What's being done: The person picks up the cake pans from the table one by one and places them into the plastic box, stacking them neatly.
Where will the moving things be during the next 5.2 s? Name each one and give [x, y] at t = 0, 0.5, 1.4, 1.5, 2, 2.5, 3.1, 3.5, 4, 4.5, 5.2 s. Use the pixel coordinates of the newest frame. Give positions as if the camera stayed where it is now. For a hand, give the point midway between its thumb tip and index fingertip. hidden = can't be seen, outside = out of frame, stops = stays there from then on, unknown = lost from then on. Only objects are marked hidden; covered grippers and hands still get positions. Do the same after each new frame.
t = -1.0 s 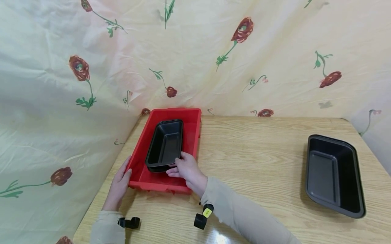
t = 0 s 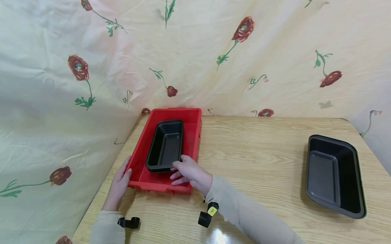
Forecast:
right hand: [180, 162] [182, 163] [184, 168] [185, 167] [195, 167] [207, 166] [221, 168] [232, 168] [251, 171] [272, 172] [311, 175]

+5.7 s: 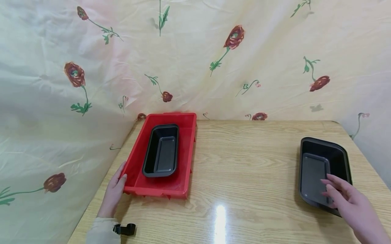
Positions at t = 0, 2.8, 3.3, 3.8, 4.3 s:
black loaf cake pan: [326, 176] hidden hidden [315, 167] [307, 162]

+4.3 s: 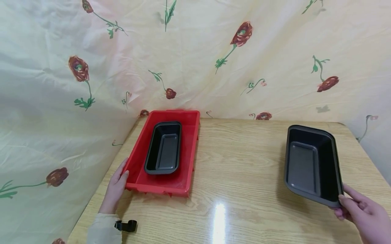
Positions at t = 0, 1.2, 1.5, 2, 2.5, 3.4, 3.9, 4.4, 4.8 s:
black loaf cake pan: [313, 165] [290, 156] [283, 154] [276, 151] [267, 150] [252, 148] [241, 147] [230, 145] [223, 145]
right hand: [347, 185] [322, 178] [316, 174] [309, 171] [300, 168] [281, 164] [269, 163] [257, 159] [251, 159]

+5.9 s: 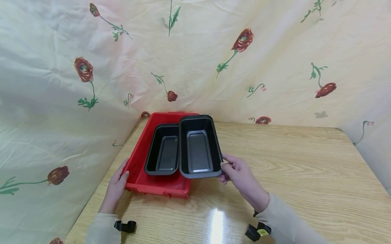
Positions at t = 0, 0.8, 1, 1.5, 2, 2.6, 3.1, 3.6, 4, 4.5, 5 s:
black loaf cake pan: [200, 146] [186, 144] [182, 144] [176, 145] [170, 146] [166, 147] stops
right hand: [225, 158] [210, 154] [206, 154] [198, 153] [192, 153] [187, 152] [185, 154] [184, 154] [184, 154] [185, 152] [184, 156]

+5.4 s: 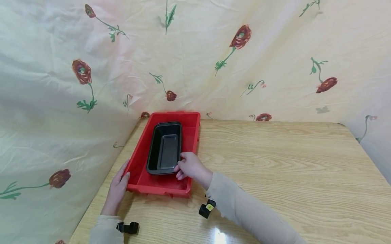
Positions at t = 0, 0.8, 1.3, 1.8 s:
right hand: [184, 158] [191, 163] [205, 163] [221, 169]

